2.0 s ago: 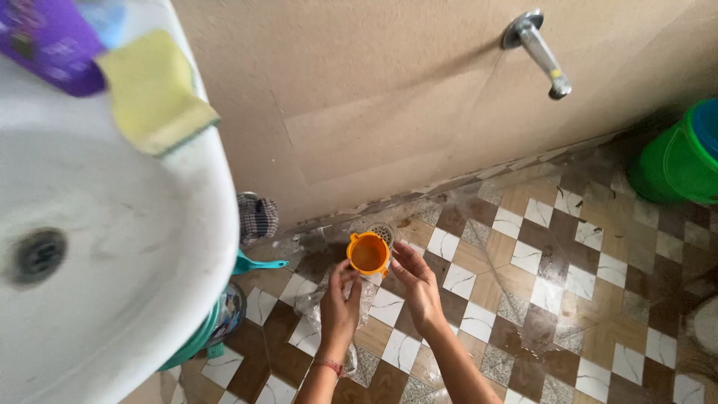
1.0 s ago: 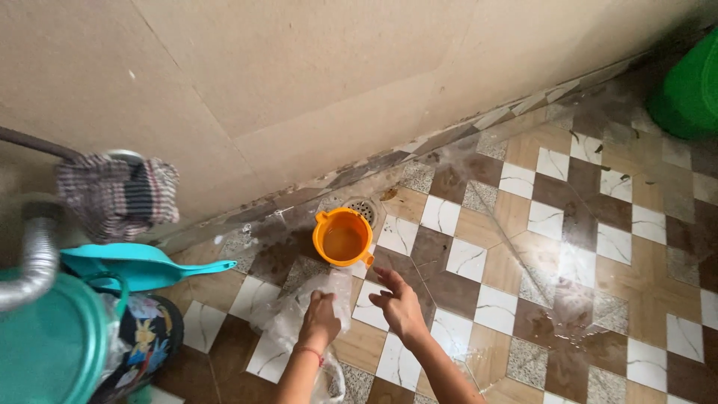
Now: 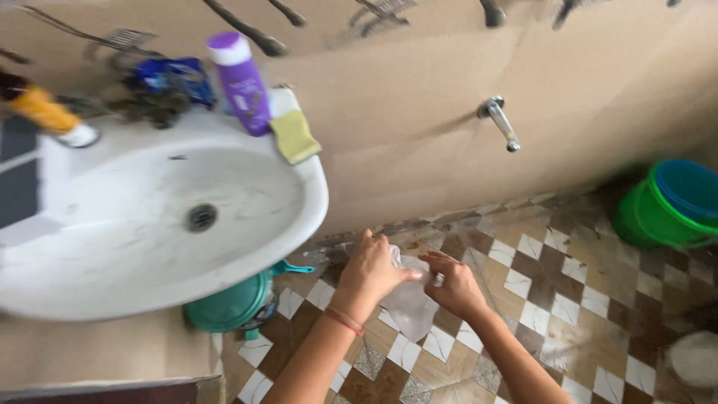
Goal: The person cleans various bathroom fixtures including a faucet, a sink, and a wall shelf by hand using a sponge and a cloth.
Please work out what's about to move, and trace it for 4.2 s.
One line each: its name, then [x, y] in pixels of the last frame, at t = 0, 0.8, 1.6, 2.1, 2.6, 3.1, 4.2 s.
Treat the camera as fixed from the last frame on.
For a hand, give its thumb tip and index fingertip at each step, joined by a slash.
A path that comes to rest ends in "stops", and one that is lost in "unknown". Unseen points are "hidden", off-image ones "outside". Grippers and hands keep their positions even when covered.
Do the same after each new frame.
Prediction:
clear plastic bag: [409, 301] [267, 365] [133, 346] [86, 321] [89, 275] [95, 250] [72, 307]
blue plastic packet: [174, 79] [174, 79] [174, 79] [174, 79] [177, 90] [205, 101] [127, 233]
left hand: [420, 269]/[382, 241] [192, 345]/[141, 355] [84, 295]/[149, 260] [73, 229]/[47, 136] [30, 213]/[19, 112] [44, 199]/[40, 109] [38, 205]/[16, 95]
right hand: [434, 284]/[424, 262] [289, 292]/[281, 276] [199, 246]/[157, 250] [176, 312]/[164, 288] [193, 85]/[194, 60] [236, 88]/[238, 85] [148, 194]/[131, 201]

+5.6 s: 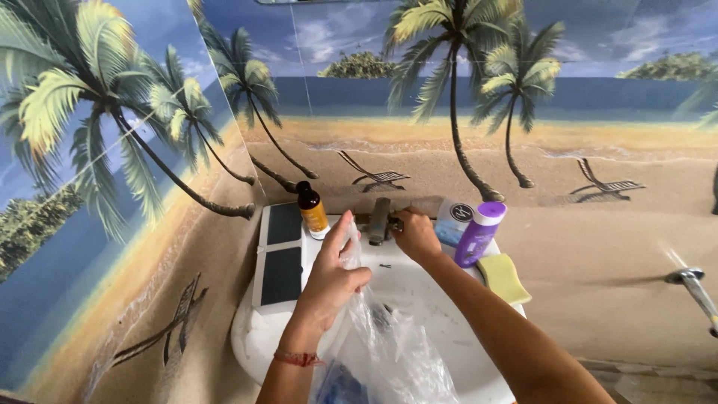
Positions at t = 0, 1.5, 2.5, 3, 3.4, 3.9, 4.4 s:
clear plastic bag: [387, 353] [378, 359] [379, 375] outside outside outside outside
blue plastic packet: [339, 385] [345, 389] outside outside outside outside outside
green leaf scraps: hidden [417, 223] [397, 267] hidden hidden hidden hidden
left hand: [365, 274]/[348, 212] [361, 268]/[346, 207] [359, 274]/[342, 213] [366, 302]/[354, 222] [334, 317]/[328, 240] [383, 374]/[390, 306] [459, 403]/[451, 336]
right hand: [393, 230]/[395, 218] [416, 248]/[421, 226] [412, 268]/[409, 262] [329, 389]/[322, 377] [385, 378]/[387, 378] outside outside

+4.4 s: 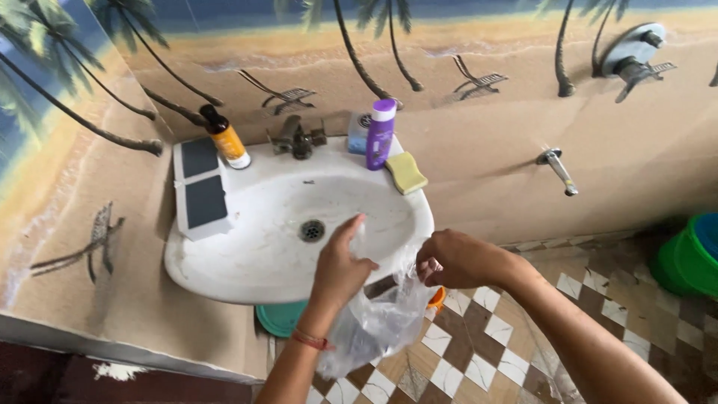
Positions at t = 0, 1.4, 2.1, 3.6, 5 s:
clear plastic bag: [379, 320] [496, 254] [516, 252] [496, 232] [476, 265]
blue plastic packet: [357, 342] [483, 258] hidden [492, 225] hidden
left hand: [374, 258]/[362, 207] [476, 214]/[479, 180] [487, 230]/[491, 214] [488, 230]/[482, 208] [503, 242]/[484, 225]
right hand: [432, 281]/[424, 274] [532, 214]/[532, 209] [550, 226]/[553, 228] [516, 230]/[516, 232] [512, 231]/[505, 225]

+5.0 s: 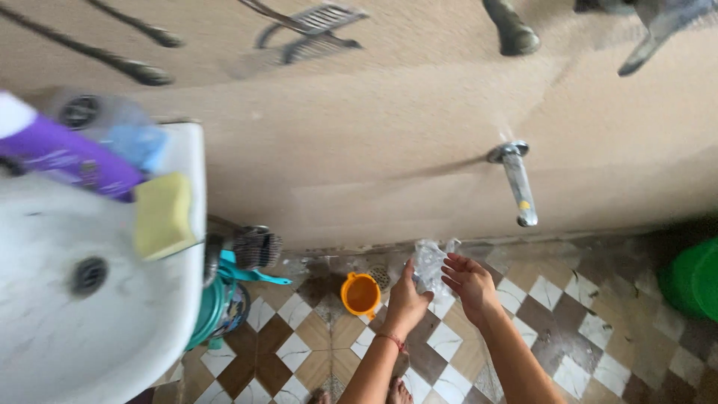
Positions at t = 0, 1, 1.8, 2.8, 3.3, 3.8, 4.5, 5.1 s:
purple bottle with white collar: [67, 155] [67, 155] [54, 180] outside [2, 311] [30, 307] outside outside
left hand: [432, 292]/[411, 256] outside/[15, 368] [7, 202]/outside outside outside outside/[10, 263] outside outside
right hand: [453, 271]/[449, 255] [135, 365]/[147, 324] outside/[2, 52] outside [36, 143]/[45, 115] [18, 170]/outside [45, 175]/[70, 155] outside

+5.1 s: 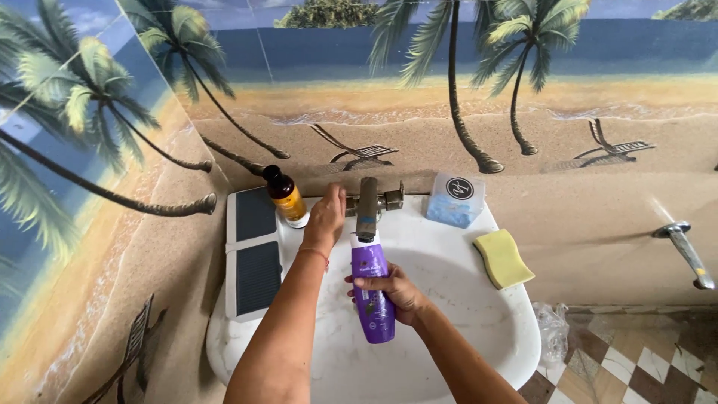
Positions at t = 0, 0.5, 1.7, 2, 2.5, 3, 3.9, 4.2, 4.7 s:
purple bottle with white collar: [372, 290] [369, 295] [385, 295] [404, 277] [408, 296] [439, 311] [473, 336] [468, 329] [507, 294]
left hand: [344, 192]/[340, 188] [346, 183]/[342, 187] [348, 199]/[342, 188] [356, 227]/[358, 228] [432, 284]/[426, 268] [460, 296]/[450, 277] [496, 316]/[481, 295] [493, 311]/[475, 289] [494, 280]/[471, 228]
right hand: [358, 283]/[357, 268] [355, 295]/[353, 279] [372, 291]/[375, 279] [395, 281]/[401, 263] [398, 309]/[401, 291] [423, 345]/[427, 323] [450, 365]/[452, 337] [447, 339]/[446, 306] [485, 313]/[478, 283]

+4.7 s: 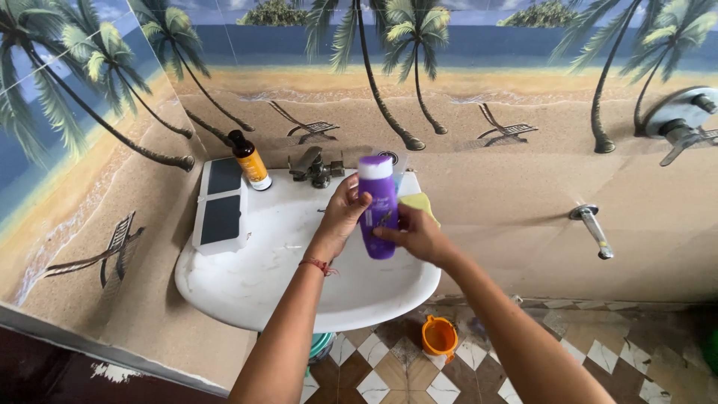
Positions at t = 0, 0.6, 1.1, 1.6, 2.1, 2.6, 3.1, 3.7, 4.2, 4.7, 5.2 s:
purple bottle with white collar: [379, 206] outside outside outside outside outside outside stops
brown bottle with orange label: [250, 162] [250, 162] [250, 162] [250, 162] [250, 162] [250, 162] [250, 162] [251, 160] [256, 175] [259, 115] [387, 60]
left hand: [369, 195]/[369, 173] [504, 54]/[497, 40] outside outside outside outside [402, 76]/[375, 67] [270, 164]/[256, 162] [270, 175]/[251, 167] [278, 106]/[265, 96] [379, 28]/[390, 11]
right hand: [377, 232]/[380, 218] outside outside outside outside outside [425, 48]/[420, 53] [304, 154]/[308, 160] [302, 176]/[307, 167] [272, 167]/[291, 130] [371, 107]/[398, 80]

